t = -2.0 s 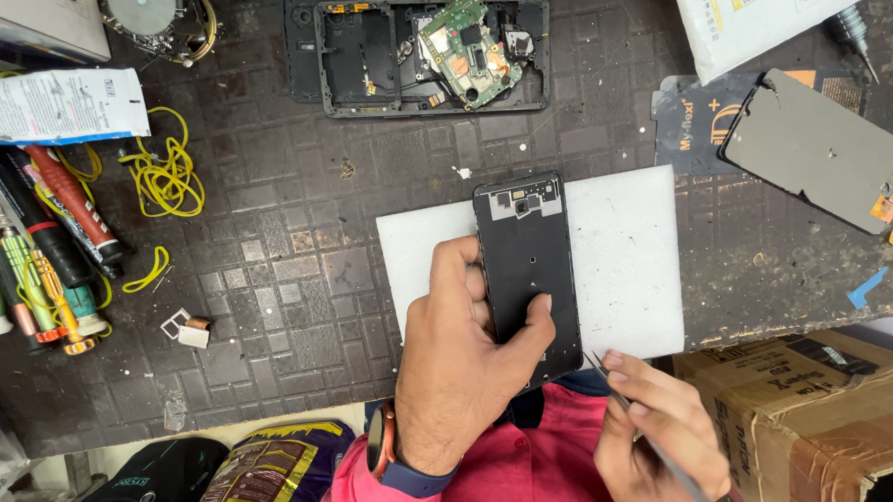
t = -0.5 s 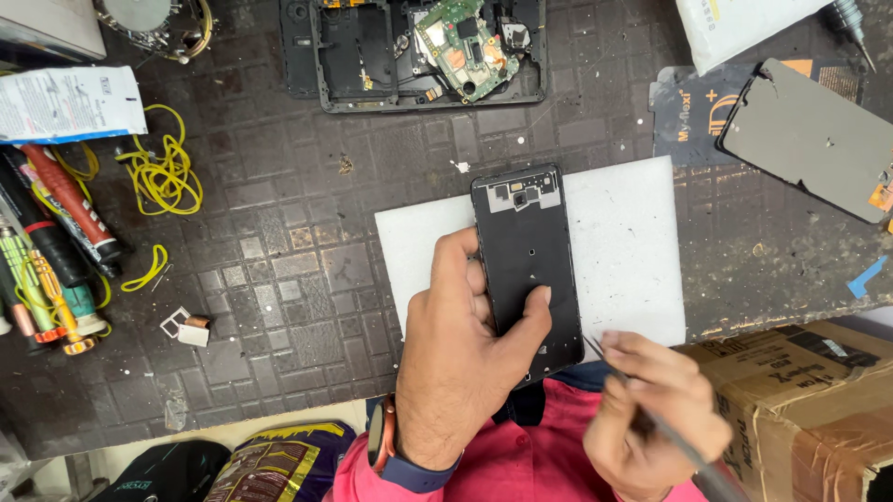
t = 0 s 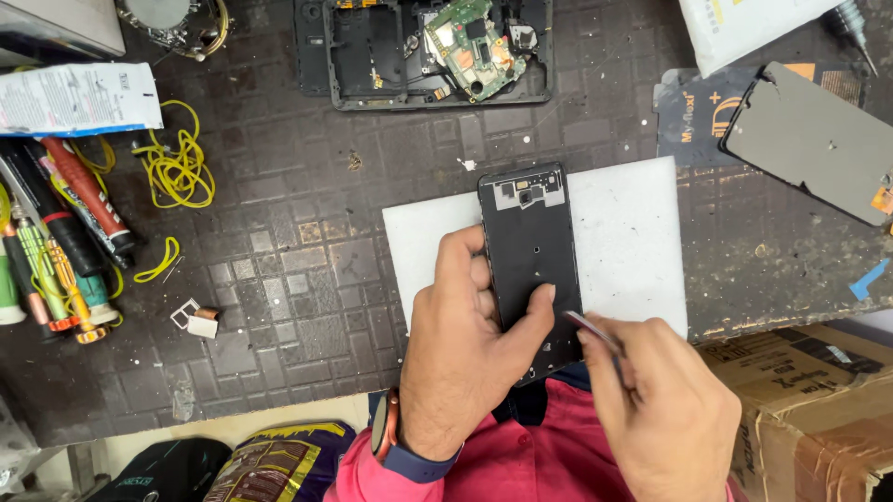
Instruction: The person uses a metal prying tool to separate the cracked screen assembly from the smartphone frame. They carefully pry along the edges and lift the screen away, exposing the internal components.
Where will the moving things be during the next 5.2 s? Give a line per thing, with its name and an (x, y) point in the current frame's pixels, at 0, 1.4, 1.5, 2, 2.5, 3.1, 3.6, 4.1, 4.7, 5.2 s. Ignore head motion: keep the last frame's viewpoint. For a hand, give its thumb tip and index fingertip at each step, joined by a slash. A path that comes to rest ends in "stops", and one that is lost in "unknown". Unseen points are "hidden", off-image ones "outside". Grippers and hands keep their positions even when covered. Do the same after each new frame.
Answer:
metal tweezers: (611, 351) (607, 324) (609, 325) (657, 340) (618, 333) (605, 323) (659, 324) (714, 404) (671, 402) (652, 423)
right hand: (587, 338)/(596, 324) (587, 331)/(606, 322) (589, 333)/(610, 320) (634, 332)/(644, 346) (588, 328)/(603, 309) (582, 321)/(602, 314) (629, 321)/(631, 318) (659, 352)/(678, 354) (629, 355)/(658, 363) (609, 371)/(633, 379)

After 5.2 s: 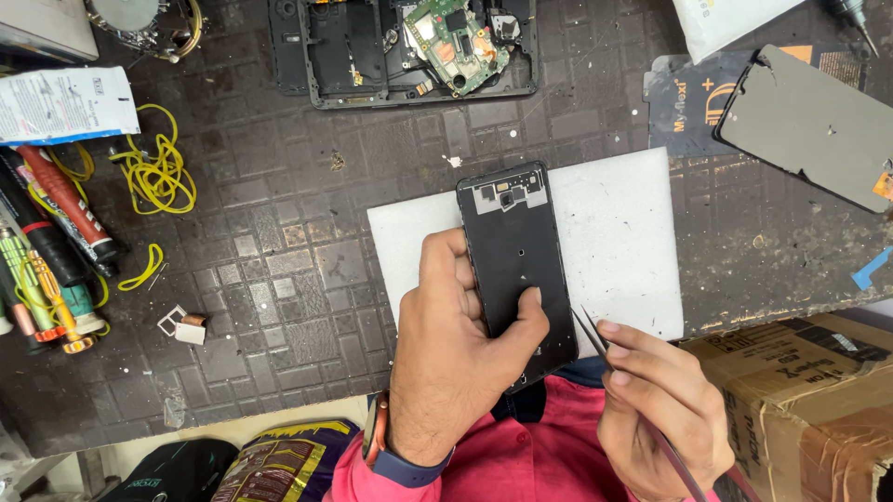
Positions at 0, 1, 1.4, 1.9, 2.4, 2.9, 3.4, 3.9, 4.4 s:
metal tweezers: (649, 418) (653, 410) (643, 411) (591, 385) (643, 319) (609, 315) (628, 310) (626, 316) (617, 304)
left hand: (535, 292)/(486, 239) (536, 293)/(487, 238) (538, 291)/(488, 239) (535, 290)/(486, 238) (537, 296)/(495, 261) (542, 308)/(499, 276) stops
right hand: (605, 366)/(629, 373) (610, 357)/(641, 364) (605, 352)/(628, 364) (579, 352)/(585, 368) (609, 317)/(620, 296) (574, 309)/(595, 295) (588, 306)/(591, 290) (576, 311)/(588, 298) (575, 311)/(591, 298)

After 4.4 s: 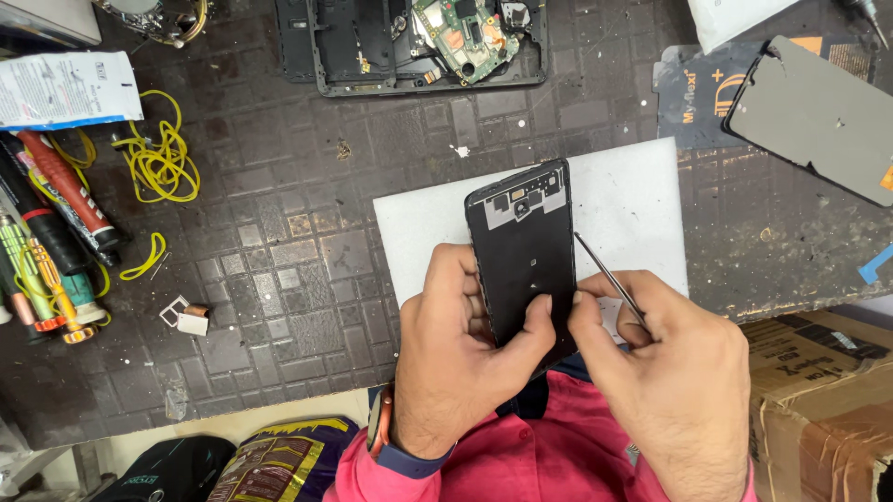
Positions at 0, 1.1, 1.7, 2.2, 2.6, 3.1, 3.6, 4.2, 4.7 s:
black smartphone frame: (526, 271) (530, 266) (533, 265) (538, 264) (544, 262) (543, 260) stops
metal tweezers: (625, 297) (644, 271) (665, 286) (663, 295) (661, 288) (659, 285) (658, 288) (631, 295) (635, 298)
left hand: (547, 298)/(501, 266) (544, 295)/(499, 264) (542, 299)/(506, 249) (543, 298)/(509, 253) (548, 293)/(508, 255) (546, 295)/(506, 253) stops
right hand: (582, 304)/(598, 291) (611, 280)/(612, 274) (623, 297)/(612, 285) (609, 310)/(607, 304) (607, 310)/(607, 304) (614, 303)/(607, 299) (597, 304)/(602, 286) (603, 286)/(611, 275) (598, 296)/(610, 282)

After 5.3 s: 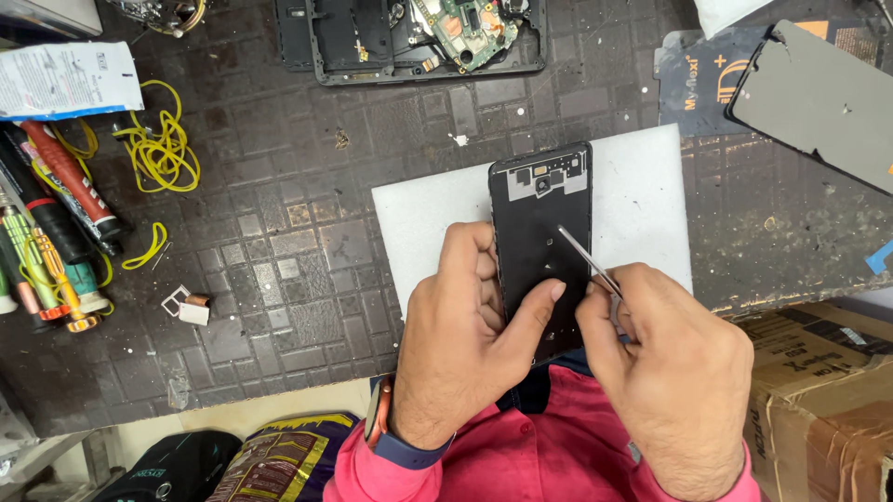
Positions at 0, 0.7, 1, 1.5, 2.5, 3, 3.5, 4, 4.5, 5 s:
metal tweezers: (610, 283) (680, 259) (648, 282) (626, 274) (637, 266) (621, 265) (604, 260) (608, 252) (646, 242) (738, 293)
right hand: (592, 290)/(614, 300) (666, 258)/(656, 281) (601, 288)/(610, 276) (594, 281)/(606, 278) (609, 274)/(619, 271) (588, 282)/(600, 279) (572, 281)/(597, 292) (582, 278)/(604, 285) (617, 277)/(620, 276) (724, 336)/(730, 352)

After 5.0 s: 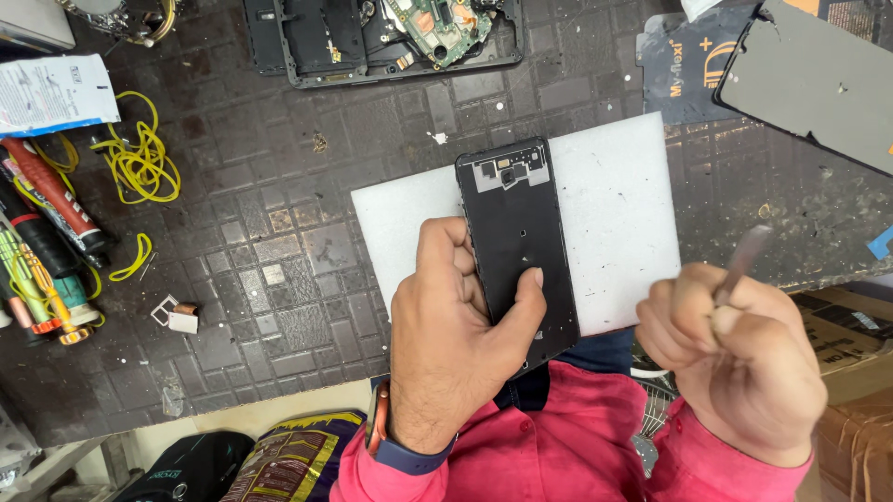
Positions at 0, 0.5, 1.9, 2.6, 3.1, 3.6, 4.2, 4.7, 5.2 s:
metal tweezers: (728, 286) (737, 249) (657, 363) (622, 370) (627, 372) (632, 376) (630, 341) (623, 333) (618, 323)
left hand: (531, 269)/(482, 241) (533, 273)/(484, 244) (530, 269)/(487, 263) (531, 269)/(487, 259) (532, 267)/(484, 257) (527, 271)/(484, 261) (528, 269)/(484, 259) (531, 266)/(494, 252) (529, 274)/(484, 264)
right hand: (715, 330)/(721, 346) (710, 276)/(684, 262) (588, 307)/(636, 313) (576, 303)/(610, 319) (578, 303)/(614, 325) (582, 311)/(617, 333) (577, 278)/(616, 304) (573, 266)/(609, 292) (574, 260)/(605, 282)

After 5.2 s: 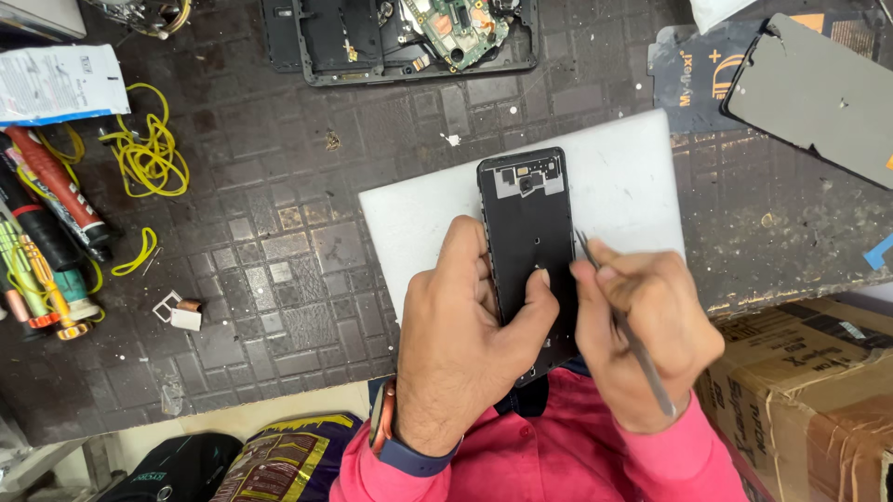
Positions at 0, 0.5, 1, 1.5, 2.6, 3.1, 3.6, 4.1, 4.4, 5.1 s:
black smartphone frame: (530, 262) (533, 270) (540, 289) stops
metal tweezers: (625, 328) (703, 335) (622, 296) (616, 281) (736, 355) (709, 345) (662, 373) (654, 362) (652, 377) (662, 325)
left hand: (540, 277)/(497, 267) (540, 295)/(503, 282) (549, 315)/(540, 276) (547, 313)/(537, 270) (565, 282)/(530, 275) (562, 282)/(536, 260) (563, 281)/(540, 252) (562, 279)/(531, 260) (564, 279)/(535, 260) (561, 279)/(535, 250)
right hand: (582, 266)/(613, 288) (637, 285)/(658, 276) (584, 283)/(599, 272) (586, 276)/(606, 269) (661, 309)/(697, 303) (635, 294)/(663, 293) (607, 292)/(641, 307) (606, 292)/(636, 307) (609, 299)/(628, 314) (607, 265)/(633, 273)

